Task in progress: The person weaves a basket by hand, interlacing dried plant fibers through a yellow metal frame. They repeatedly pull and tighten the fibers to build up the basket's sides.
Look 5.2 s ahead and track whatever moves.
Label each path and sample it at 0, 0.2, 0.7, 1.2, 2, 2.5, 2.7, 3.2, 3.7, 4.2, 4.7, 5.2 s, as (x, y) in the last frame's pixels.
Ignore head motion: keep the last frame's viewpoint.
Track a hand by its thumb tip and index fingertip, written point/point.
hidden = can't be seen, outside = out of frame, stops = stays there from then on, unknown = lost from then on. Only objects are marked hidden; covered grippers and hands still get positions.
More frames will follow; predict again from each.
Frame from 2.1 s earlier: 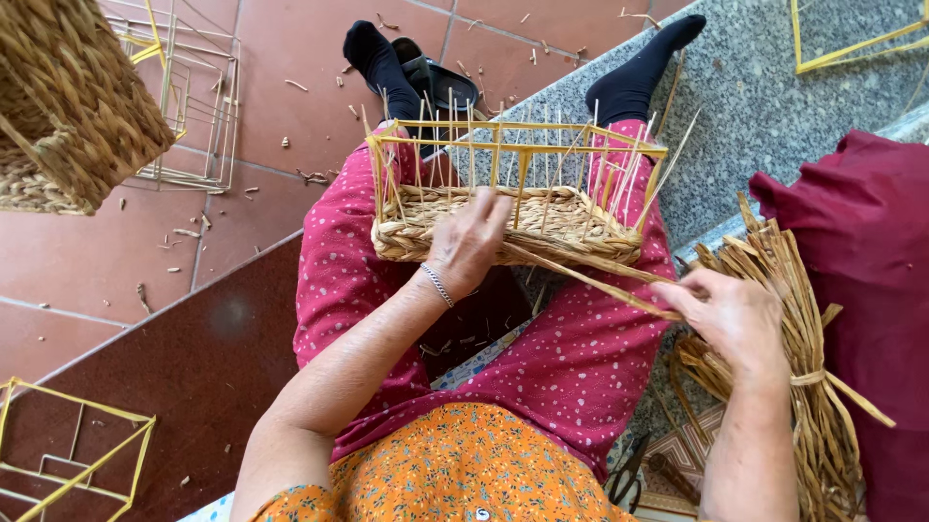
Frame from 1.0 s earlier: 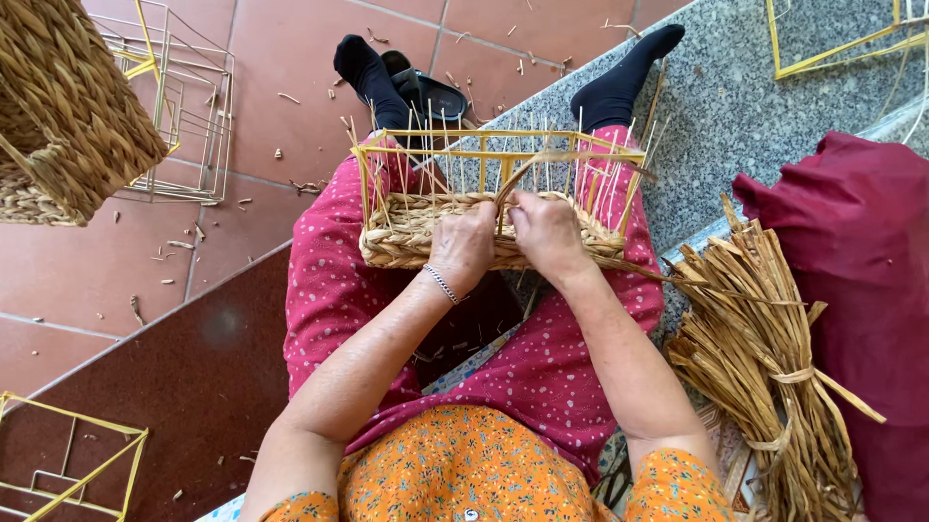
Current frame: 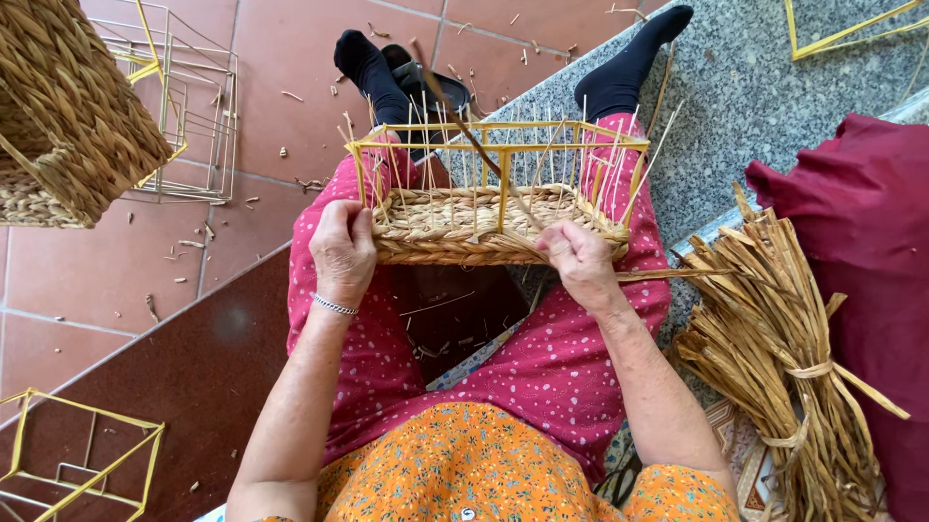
partly woven basket with yellow frame: (496, 203) (499, 206) (524, 204) (521, 202) (507, 207) (492, 207) (496, 205) (498, 208) (492, 207) (493, 203) (490, 206) (486, 208)
dried plant fiber strand: hidden hidden hidden hidden (777, 304) (691, 288) (693, 278) (651, 280) (643, 285) (655, 278) (584, 286) (642, 301)
left hand: (366, 209)/(359, 210) (368, 212)/(361, 211) (499, 254)/(514, 240) (536, 259)/(548, 252) (507, 266)/(530, 250) (491, 274)/(512, 258) (492, 275)/(515, 258) (492, 273)/(509, 258) (500, 234)/(510, 209) (515, 252)/(525, 216) (524, 243)/(528, 222) (508, 232)/(511, 214)
right hand: (548, 233)/(541, 247) (567, 239)/(553, 251) (673, 256)/(655, 253) (795, 304)/(786, 295) (743, 233)/(752, 234) (614, 226)/(613, 216) (654, 217)/(650, 210) (529, 246)/(537, 244) (532, 269)/(546, 224) (538, 237)/(540, 229) (547, 238)/(549, 235) (564, 264)/(571, 260)

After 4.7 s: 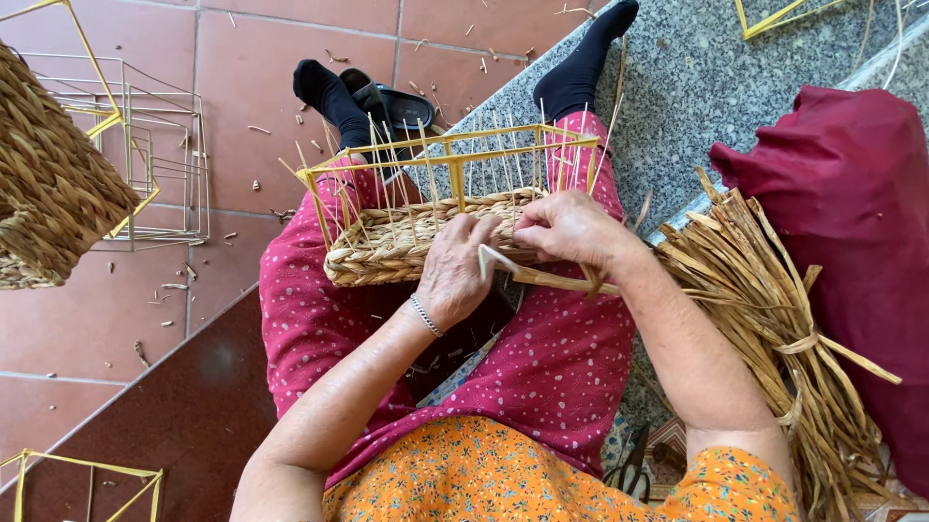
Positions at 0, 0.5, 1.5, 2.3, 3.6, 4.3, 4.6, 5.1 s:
dried plant fiber strand: (559, 281) (620, 289) (653, 296) (619, 251) (637, 274) (636, 262) (677, 270) (675, 237)
left hand: (494, 245)/(494, 223) (480, 235)/(481, 217) (503, 232)/(509, 221) (489, 253)/(482, 250) (481, 235)/(474, 193) (499, 244)/(514, 222) (521, 261)/(528, 244) (525, 254)/(518, 243)
right hand: (516, 237)/(519, 234) (538, 261)/(545, 256) (552, 287)/(560, 273) (583, 230)/(591, 220) (531, 246)/(539, 237) (549, 296)/(547, 264) (554, 253)/(545, 235) (554, 245)/(564, 230)

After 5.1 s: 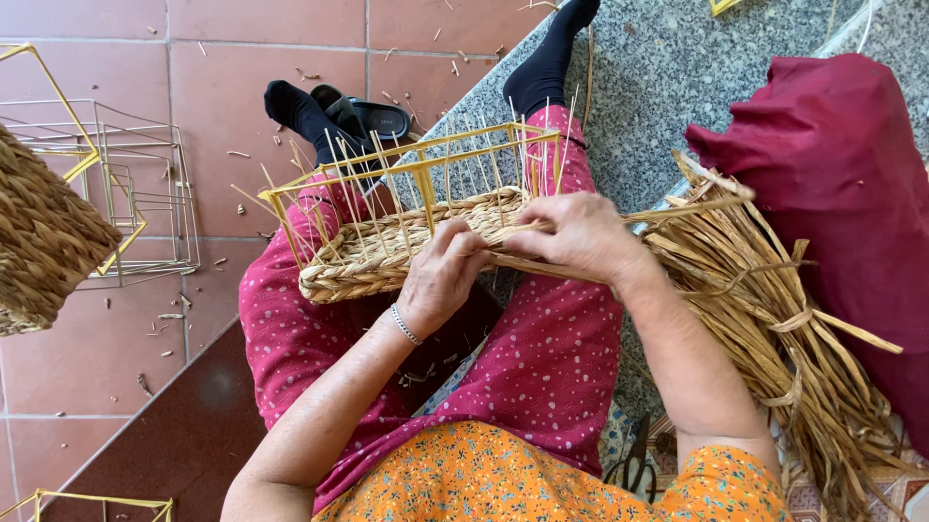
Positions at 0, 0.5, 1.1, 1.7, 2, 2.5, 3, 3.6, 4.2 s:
dried plant fiber strand: (631, 222) (622, 256) (607, 251) (652, 242) (598, 272) (596, 260) (595, 266) (584, 261) (596, 279)
left hand: (486, 254)/(478, 243) (480, 229)/(473, 219) (483, 226)/(491, 219) (507, 272)/(515, 247) (521, 242)/(508, 238) (513, 261)/(503, 227) (494, 224)/(488, 197) (510, 220)/(514, 212) (528, 234)/(525, 226)
right hand: (515, 241)/(524, 226) (519, 249)/(527, 244) (567, 263)/(583, 252) (531, 245)/(531, 235) (546, 220)/(548, 222) (540, 232)/(551, 217) (537, 233)/(552, 230) (570, 272)/(572, 252) (575, 218)/(572, 218)

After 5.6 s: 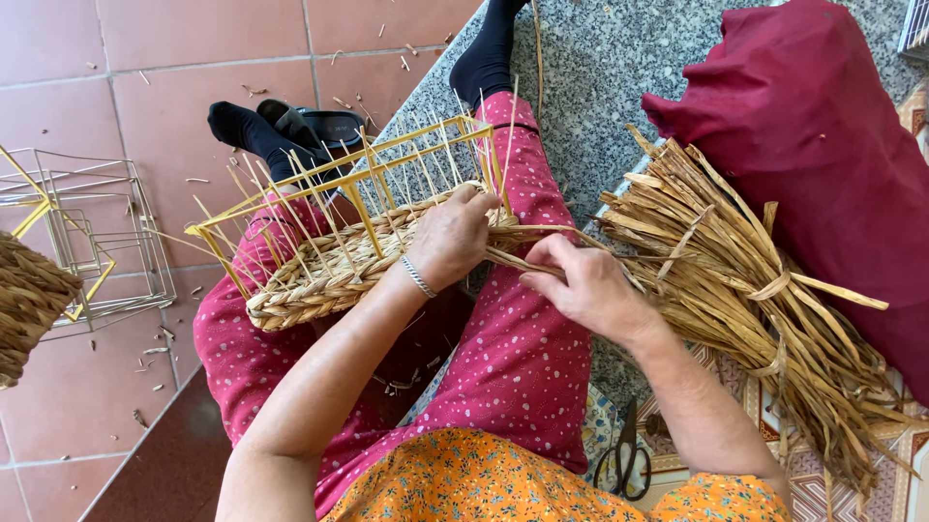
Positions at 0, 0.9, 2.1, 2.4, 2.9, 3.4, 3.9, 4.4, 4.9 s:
dried plant fiber strand: (552, 267) (563, 238) (590, 253) (585, 252) (591, 258) (482, 91) (456, 99) (471, 143) (518, 125)
left hand: (482, 219)/(494, 203) (496, 241)/(495, 229) (500, 230)/(509, 213) (498, 230)/(506, 217) (501, 243)/(510, 230) (493, 201)/(467, 182) (490, 216)/(486, 219) (422, 260)/(427, 247) (485, 239)/(481, 211)
right hand: (525, 279)/(534, 260) (514, 217)/(523, 206) (652, 272)/(642, 267) (623, 302)/(632, 253) (640, 295)/(638, 279) (611, 201)/(612, 196) (495, 185)/(481, 171) (548, 198)/(544, 173) (574, 150)/(562, 164)

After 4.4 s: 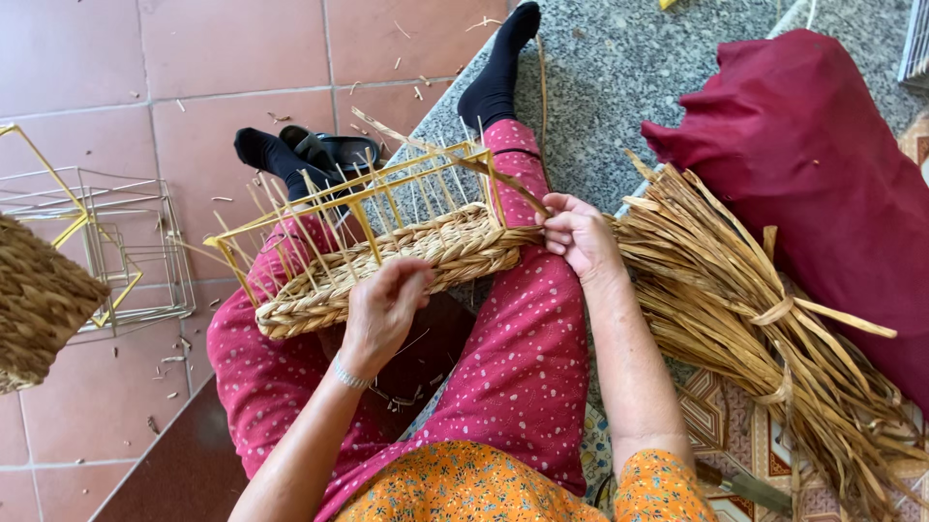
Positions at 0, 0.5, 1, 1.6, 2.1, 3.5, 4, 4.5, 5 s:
partly woven basket with yellow frame: (377, 246) (370, 240) (380, 241) (383, 251) (363, 276) (323, 291) (327, 286) (323, 291) (335, 287)
dried plant fiber strand: (479, 167) (526, 151) (618, 185) (584, 202) (496, 333) (342, 342) (362, 341) (407, 309) (384, 345)
left hand: (426, 277)/(431, 265) (487, 260)/(484, 233) (495, 219)/(499, 225) (329, 286)/(328, 292) (288, 328)/(282, 333) (296, 334)/(306, 330) (279, 350)/(255, 321) (328, 361)/(312, 352) (303, 369)/(296, 360)
right hand: (553, 222)/(549, 198) (580, 177)/(568, 189) (616, 195)/(602, 199) (500, 277)/(506, 274) (463, 364)/(471, 371) (298, 380)/(293, 357) (369, 333)/(371, 317) (338, 312)/(333, 313) (337, 336)/(351, 321)

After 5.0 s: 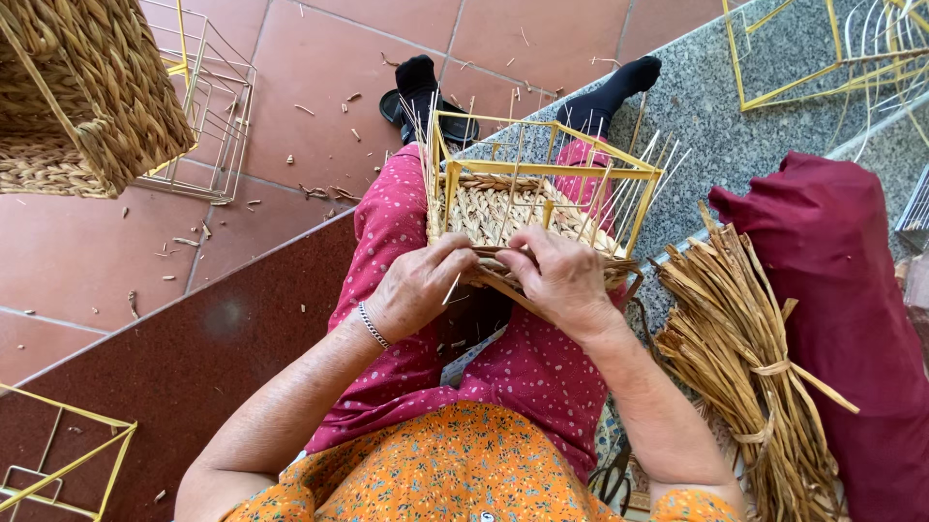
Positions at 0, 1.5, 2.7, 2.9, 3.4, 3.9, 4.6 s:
partly woven basket with yellow frame: (528, 212) (531, 216) (554, 221) (553, 220) (562, 222) (557, 215) (551, 219)
dried plant fiber strand: (552, 276) (559, 286) (583, 294) (579, 292) (585, 290) hidden hidden
dried plant fiber strand: hidden hidden hidden hidden (740, 325) (778, 304) (647, 304)
left hand: (457, 273)/(469, 260) (497, 261)/(501, 235) (502, 255)/(501, 240) (500, 256)/(500, 242) (508, 263)/(513, 249) (510, 263)/(513, 244) (491, 292)/(500, 285)
right hand: (501, 255)/(517, 247) (546, 268)/(555, 263) (692, 291)/(688, 293) (704, 288)/(701, 288) (686, 264)/(699, 262) (676, 259)/(679, 249) (519, 273)/(534, 276)

